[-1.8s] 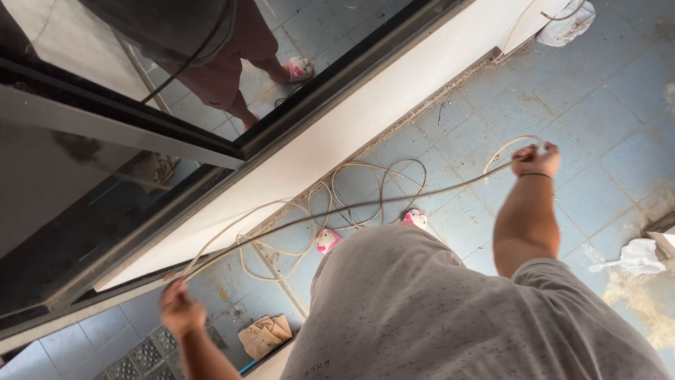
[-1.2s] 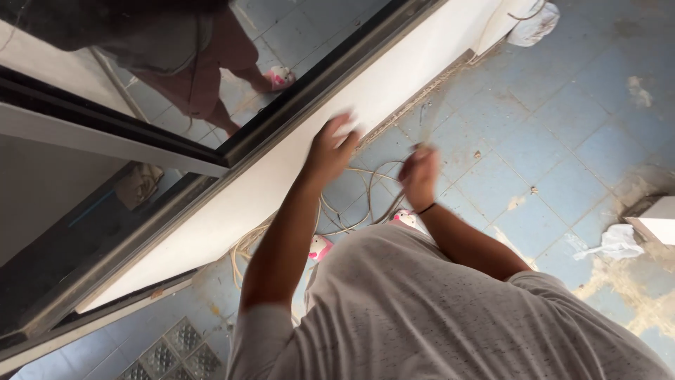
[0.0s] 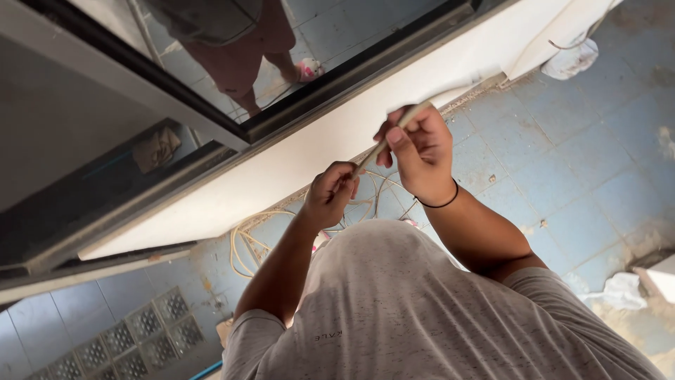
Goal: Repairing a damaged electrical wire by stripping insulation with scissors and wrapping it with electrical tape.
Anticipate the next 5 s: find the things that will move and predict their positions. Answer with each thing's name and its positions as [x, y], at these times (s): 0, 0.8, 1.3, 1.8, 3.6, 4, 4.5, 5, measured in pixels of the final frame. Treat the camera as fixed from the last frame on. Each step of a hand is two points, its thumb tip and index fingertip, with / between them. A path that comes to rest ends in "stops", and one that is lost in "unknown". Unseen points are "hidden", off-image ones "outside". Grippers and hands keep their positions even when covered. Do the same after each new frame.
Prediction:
beige electrical cable: [369, 158] [288, 179] [296, 213] [335, 188] [349, 159] [390, 146] [398, 141] [399, 140]
black-handled scissors: hidden hidden hidden hidden hidden [428, 106] [416, 151] [416, 153]
left hand: [351, 182]/[359, 173] [290, 195]/[296, 178] [308, 214]/[299, 196] [341, 196]/[328, 177] [360, 169]/[352, 155] [399, 154]/[388, 139] [405, 146]/[401, 133] [404, 145]/[402, 131]
right hand: [395, 131]/[392, 119] outside/[354, 2] [315, 217]/[285, 200] [351, 175]/[331, 169] [411, 44]/[433, 29] [429, 147]/[417, 143] [403, 194]/[431, 182] [408, 193]/[428, 194]

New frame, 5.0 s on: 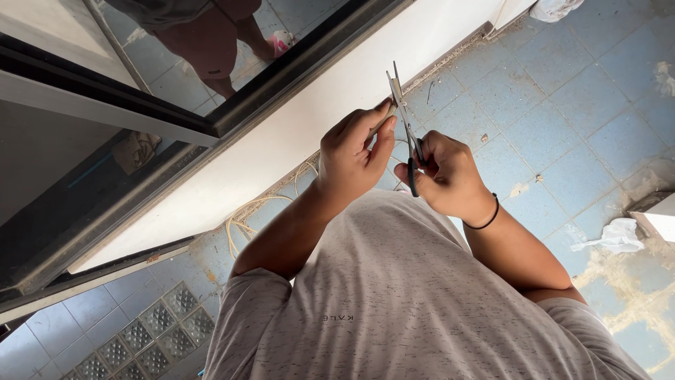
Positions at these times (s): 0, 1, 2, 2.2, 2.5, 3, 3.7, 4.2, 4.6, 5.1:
beige electrical cable: [386, 115] [391, 110] [394, 111] [393, 115] [404, 118] [398, 121] [398, 116] [397, 125] [393, 122] [390, 134]
black-handled scissors: [407, 127] [406, 136] [401, 131] [401, 126] [412, 128] [410, 136] [406, 127] [406, 140] [407, 137] [404, 148]
left hand: [392, 120]/[388, 105] [393, 118]/[391, 106] [395, 120]/[394, 112] [393, 119]/[394, 114] [403, 127]/[405, 121] [391, 128]/[395, 126] [398, 123]/[397, 122] [390, 131]/[390, 134] [390, 135]/[392, 135] [381, 137]/[383, 139]
right hand: [402, 170]/[424, 170] [411, 166]/[409, 174] [398, 155]/[400, 168] [405, 147]/[398, 160] [409, 153]/[397, 163] [425, 159]/[412, 175] [402, 147]/[405, 166] [407, 163]/[403, 178] [415, 155]/[410, 172] [416, 168]/[406, 181]

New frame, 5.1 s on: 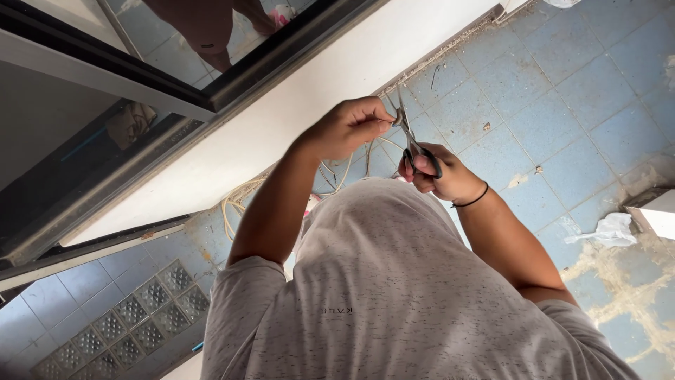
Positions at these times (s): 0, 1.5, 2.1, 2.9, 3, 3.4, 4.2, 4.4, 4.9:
beige electrical cable: [395, 121] [394, 124] [395, 125] [378, 113] [381, 117] [399, 141] [406, 156] [413, 161] [419, 172]
black-handled scissors: [409, 137] [409, 140] [405, 139] [438, 144] [442, 137] [428, 123] [411, 144] [424, 147] [435, 155]
left hand: [385, 125]/[388, 127] [390, 135]/[389, 137] [393, 132]/[385, 134] [378, 124]/[378, 128] [377, 129]/[378, 133] [397, 153]/[390, 150] [406, 163]/[407, 156] [411, 168]/[406, 169] [410, 176]/[410, 183]
right hand: [421, 159]/[409, 171] [430, 164]/[414, 179] [410, 158]/[411, 173] [444, 169]/[422, 174] [443, 165]/[427, 167] [406, 159]/[414, 144] [426, 157]/[434, 155] [428, 165]/[439, 162] [434, 179]/[451, 169]

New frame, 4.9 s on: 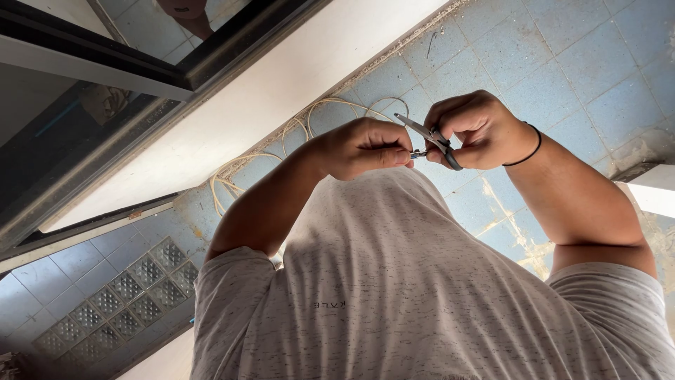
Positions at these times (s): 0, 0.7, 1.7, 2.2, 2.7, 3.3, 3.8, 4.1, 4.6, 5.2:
beige electrical cable: [415, 154] [407, 144] [398, 112] [403, 110] [405, 99] [411, 87] [420, 80] [429, 86] [429, 78] [447, 78]
black-handled scissors: [432, 136] [445, 110] [425, 107] [483, 80] [417, 84] [467, 75] [425, 126] [433, 111] [445, 100] [498, 123]
left hand: [405, 159]/[405, 165] [396, 150]/[399, 154] [390, 114]/[393, 109] [392, 124]/[391, 116] [398, 105]/[399, 96] [405, 101]/[404, 98] [409, 91]/[412, 88] [416, 95]/[418, 95] [424, 89]/[425, 91] [439, 83]/[451, 84]
right hand: [430, 161]/[448, 150] [426, 153]/[432, 150] [403, 148]/[397, 146] [442, 121]/[437, 115] [411, 114]/[420, 120] [443, 109]/[442, 111] [407, 163]/[423, 151] [415, 145]/[444, 135] [440, 131]/[467, 130] [488, 152]/[480, 151]

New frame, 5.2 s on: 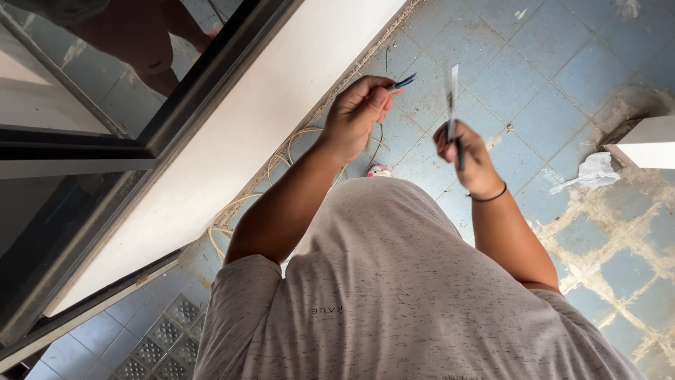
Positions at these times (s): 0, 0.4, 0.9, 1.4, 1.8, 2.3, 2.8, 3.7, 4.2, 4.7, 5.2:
beige electrical cable: [392, 90] [376, 94] [371, 105] [385, 125] [390, 110] [389, 110] [370, 109] [366, 103] [364, 100] [358, 97] [366, 100]
black-handled scissors: [452, 118] [408, 135] [427, 131] [437, 92] [428, 77] [423, 80] [433, 67] [408, 61] [416, 58] [408, 112] [410, 103]
left hand: [386, 96]/[397, 94] [364, 96]/[378, 95] [359, 107]/[374, 103] [373, 119]/[388, 117] [384, 121]/[378, 98] [385, 119]/[376, 110] [334, 92]/[341, 86] [360, 104]/[358, 96] [368, 113]/[366, 96] [356, 114]/[360, 95] [359, 118]/[366, 105]
right hand: [450, 147]/[444, 146] [409, 172]/[409, 171] [438, 163]/[418, 167] [400, 126]/[401, 117] [396, 113]/[404, 106] [386, 119]/[395, 114] [402, 105]/[404, 99] [399, 105]/[398, 97] [396, 91]/[401, 89] [422, 138]/[451, 115] [427, 129]/[460, 102]

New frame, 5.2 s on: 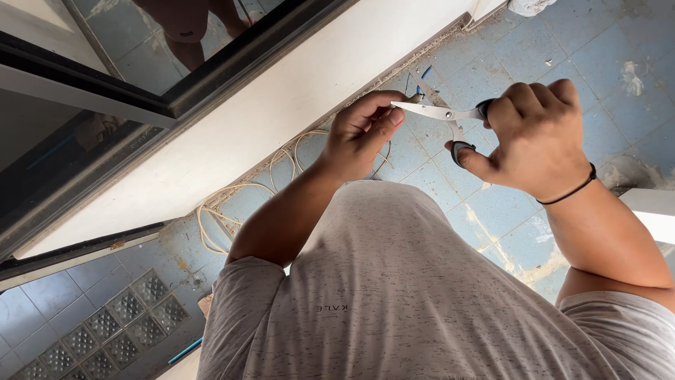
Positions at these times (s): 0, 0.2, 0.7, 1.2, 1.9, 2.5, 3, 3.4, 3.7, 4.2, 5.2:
beige electrical cable: [409, 101] [407, 97] [399, 93] [399, 97] [390, 115] [350, 84] [345, 132] [357, 133] [365, 132] [370, 133] [367, 140]
black-handled scissors: [448, 115] [445, 112] [440, 101] [444, 100] [451, 146] [376, 196] [393, 163] [374, 151] [379, 148] [382, 151] [403, 149]
left hand: [398, 117]/[408, 107] [399, 116]/[407, 107] [396, 111]/[399, 100] [397, 112]/[397, 103] [380, 126]/[395, 120] [345, 100]/[357, 93] [347, 142]/[348, 131] [359, 145]/[354, 144] [366, 143]/[359, 143] [370, 142]/[365, 145] [378, 148]/[373, 144]
right hand: [459, 143]/[497, 124] [462, 143]/[496, 119] [461, 134]/[494, 112] [464, 130]/[491, 120] [446, 179]/[451, 177] [381, 203]/[386, 196] [408, 198]/[401, 191] [376, 190]/[385, 189] [385, 184]/[380, 186] [386, 180]/[376, 184] [417, 174]/[411, 178]

